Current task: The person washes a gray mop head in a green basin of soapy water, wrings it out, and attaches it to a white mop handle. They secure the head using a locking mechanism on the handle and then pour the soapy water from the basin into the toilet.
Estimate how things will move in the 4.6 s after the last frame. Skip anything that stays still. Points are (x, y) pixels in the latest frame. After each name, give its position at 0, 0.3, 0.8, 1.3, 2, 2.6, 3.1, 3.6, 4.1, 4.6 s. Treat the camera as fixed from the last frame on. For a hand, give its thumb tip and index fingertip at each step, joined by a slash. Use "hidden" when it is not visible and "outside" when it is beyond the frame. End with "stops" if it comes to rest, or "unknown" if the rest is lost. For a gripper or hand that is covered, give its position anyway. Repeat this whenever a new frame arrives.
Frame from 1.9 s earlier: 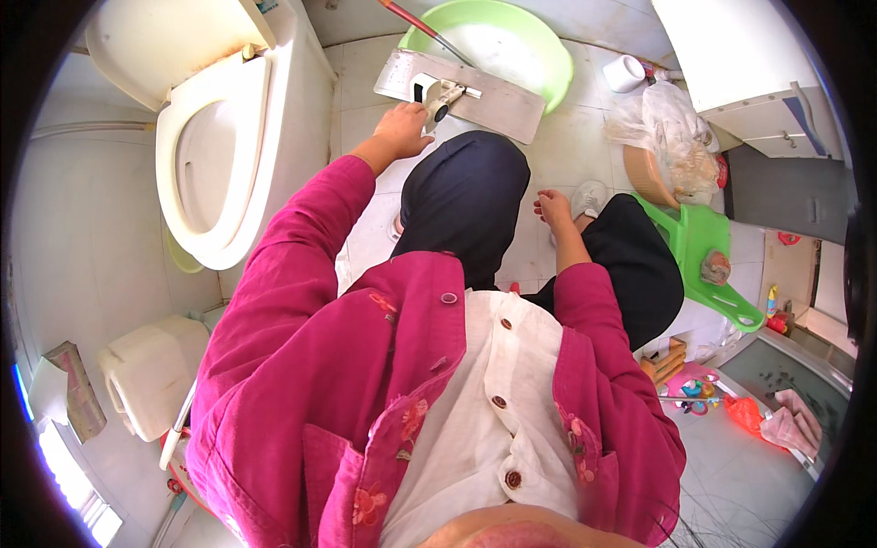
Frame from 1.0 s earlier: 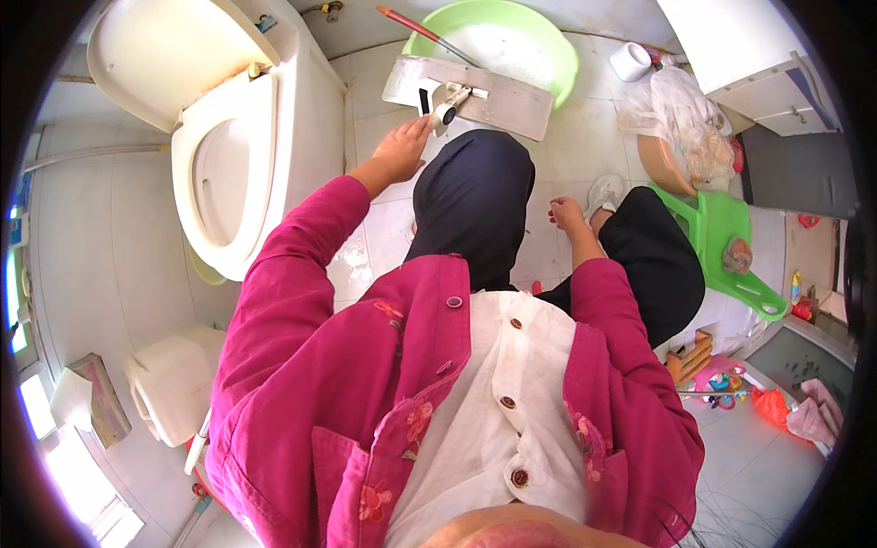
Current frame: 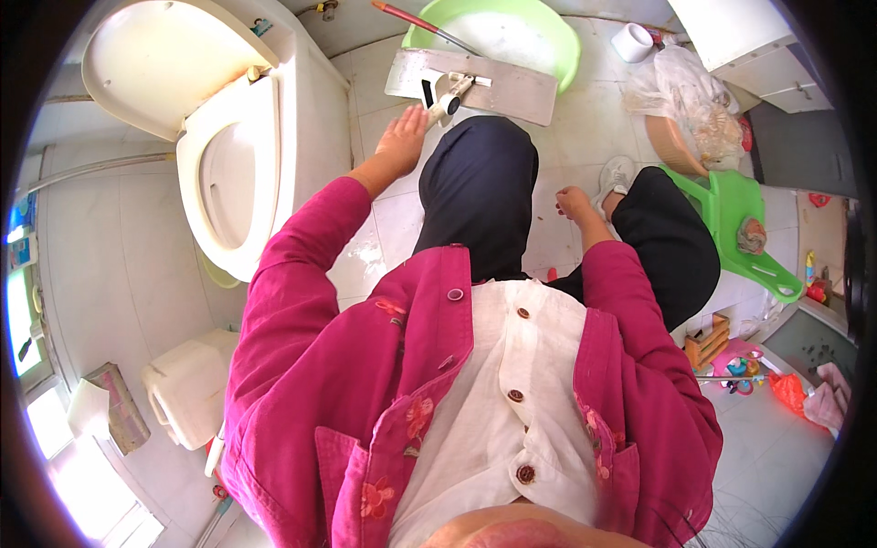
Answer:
flat mop with white handle and gray head: (445, 104) (445, 104) (428, 123) (426, 120) (387, 166) (399, 123) (434, 37) (444, 3) outside outside
left hand: (421, 141)/(423, 117) (441, 132)/(450, 107) (378, 183)/(379, 194) (412, 164)/(398, 153) (343, 239)/(331, 227) (265, 172)/(272, 146) outside outside outside outside
right hand: (556, 195)/(555, 197) (561, 196)/(560, 198) (562, 195)/(559, 197) (558, 195)/(556, 198) (559, 192)/(556, 195) (542, 161)/(538, 161) (511, 85)/(504, 79) (426, 23)/(417, 7) outside/(424, 5) outside

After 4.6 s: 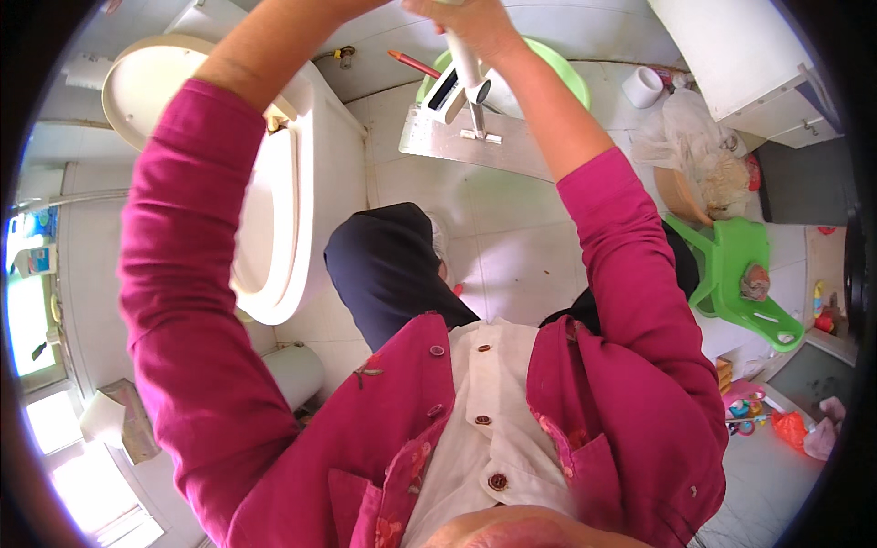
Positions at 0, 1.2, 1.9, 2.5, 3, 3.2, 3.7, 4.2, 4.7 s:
flat mop with white handle and gray head: (470, 79) (500, 93) (504, 92) (532, 108) (556, 127) stops
left hand: outside (484, 100)/(490, 90) (464, 119)/(483, 120) (523, 106)/(533, 101) (534, 131)/(538, 116) (537, 150)/(543, 137) (529, 133)/(539, 126) (531, 126)/(542, 119) (545, 126)/(551, 116)
right hand: (410, 5)/(417, 7) (515, 11)/(532, 21) (531, 15)/(553, 26) (607, 59)/(611, 64) (662, 107)/(660, 109) (665, 114)/(663, 117) (663, 121)/(661, 123) (660, 125)/(659, 128) (658, 128)/(658, 131)

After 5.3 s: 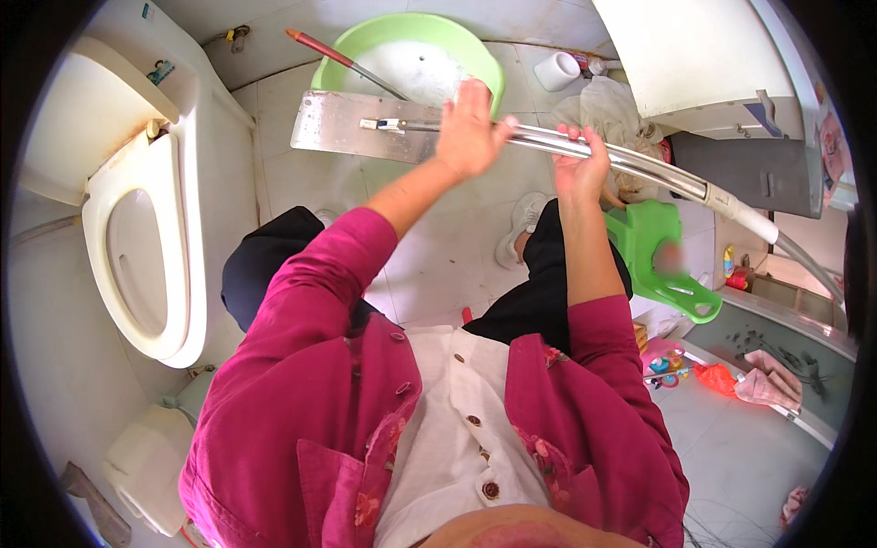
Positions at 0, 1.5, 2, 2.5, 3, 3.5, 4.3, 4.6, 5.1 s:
flat mop with white handle and gray head: (510, 133) (496, 131) (471, 125) (478, 127) (493, 145) (479, 132) (494, 143) (483, 125) (474, 123)
red-handled toilet brush: (351, 64) (351, 64) (351, 64) (351, 64) (351, 64) (351, 64) (452, 51) (482, 48) (512, 171)
left hand: (513, 122)/(481, 83) (493, 121)/(483, 92) (439, 87)/(443, 85) (463, 98)/(490, 116) (464, 102)/(495, 123) (473, 106)/(493, 122) (467, 106)/(492, 119) (456, 95)/(495, 109) (422, 74)/(472, 75)
right hand: (586, 128)/(584, 130) (590, 132)/(584, 134) (591, 129)/(587, 131) (596, 134)/(581, 134) (578, 152)/(569, 150) (409, 43)/(407, 39) (425, 29)/(429, 25) (519, 59)/(505, 43) (552, 240)/(543, 193)

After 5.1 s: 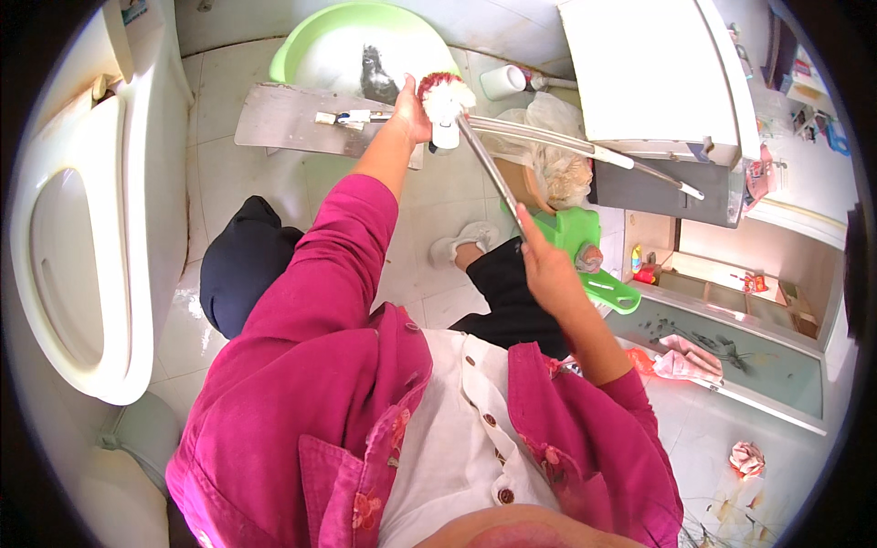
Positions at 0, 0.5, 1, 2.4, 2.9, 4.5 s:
flat mop with white handle and gray head: (445, 130) (451, 117) (474, 118) (444, 112) stops
red-handled toilet brush: (500, 185) (495, 147) (492, 188) (483, 159) (484, 151) (481, 170)
right hand: (530, 249)/(527, 208) (509, 199)/(507, 158) (512, 251)/(512, 207) (494, 209)/(498, 170) (497, 206)/(499, 167) (496, 228)/(493, 186)

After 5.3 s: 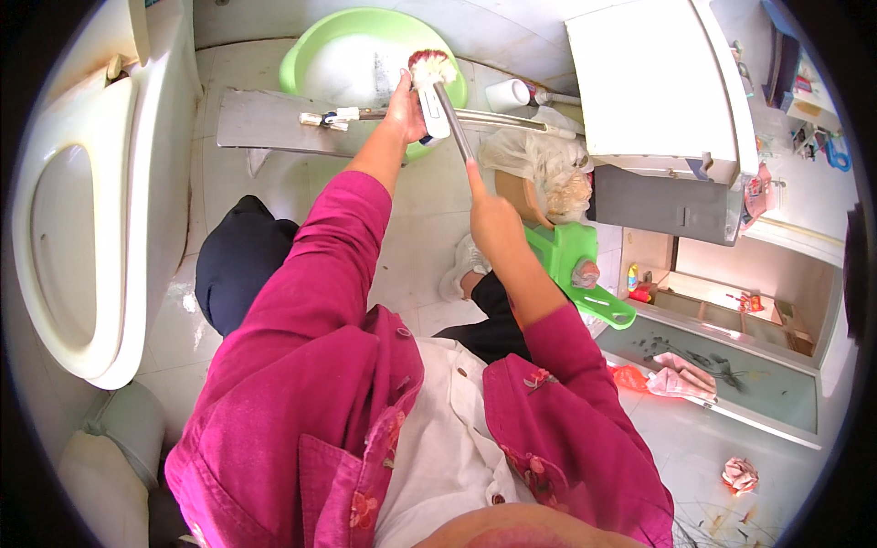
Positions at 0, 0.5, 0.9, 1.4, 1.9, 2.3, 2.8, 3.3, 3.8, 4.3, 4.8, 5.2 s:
flat mop with white handle and gray head: (433, 115) (433, 109) (428, 109) (433, 107) (423, 125) (447, 138) (537, 159) (587, 178) (552, 180) (558, 194) (557, 187) (559, 184)
red-handled toilet brush: (462, 141) (490, 168) (450, 111) (453, 93) stops
left hand: (401, 71)/(441, 84) (400, 72)/(435, 83) (402, 75)/(434, 82) (431, 74)/(446, 90) (442, 98)/(438, 109) (413, 118)/(411, 128) (348, 120)/(371, 157) (385, 131)/(400, 127) (376, 138)/(380, 143) (322, 153)/(350, 157) (335, 140)/(356, 153) (334, 147)/(351, 154)
right hand: (484, 216)/(479, 171) (511, 206)/(518, 171) (460, 119)/(468, 107) (509, 123)/(500, 132) (513, 121)/(507, 130) (565, 167)/(555, 175) (708, 238)/(694, 237) (752, 256)/(734, 254) (694, 246)/(682, 253) (686, 273)/(675, 272) (688, 268)/(678, 267) (704, 265)/(693, 262)

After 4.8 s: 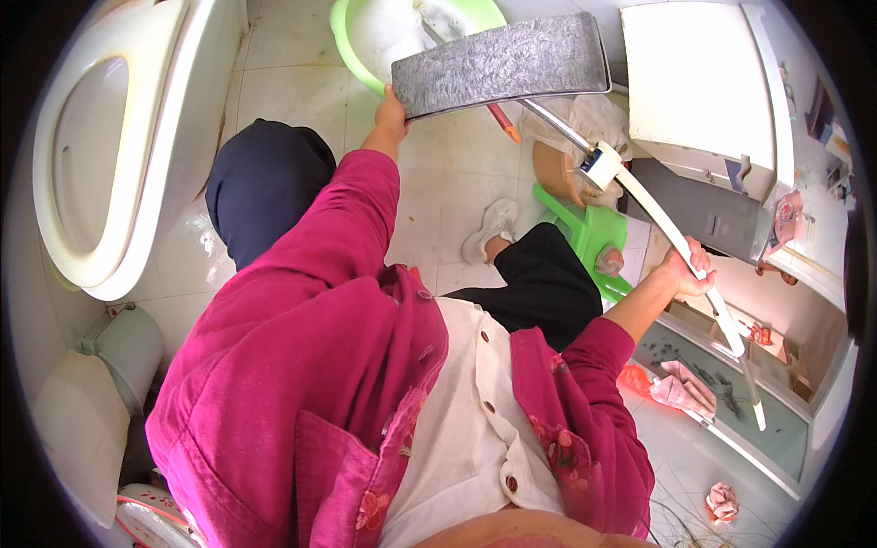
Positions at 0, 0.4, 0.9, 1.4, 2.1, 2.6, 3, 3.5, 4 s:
flat mop with white handle and gray head: (602, 164) (604, 161) (618, 177) (649, 141) (610, 50) (604, 60) (539, 47) (457, 25) outside
left hand: (386, 85)/(405, 103) (383, 93)/(399, 104) (379, 87)/(404, 82) (433, 92)/(444, 101) (499, 33)/(533, 37) (530, 51)/(561, 67) (452, 34)/(499, 46) (429, 13)/(421, 22) (416, 12)/outside
right hand: (717, 274)/(706, 271) (733, 273)/(722, 267) (767, 284)/(755, 276) (821, 232)/(806, 226) (805, 176)/(796, 179) (819, 185)/(812, 184) (749, 90)/(745, 94) outside unknown

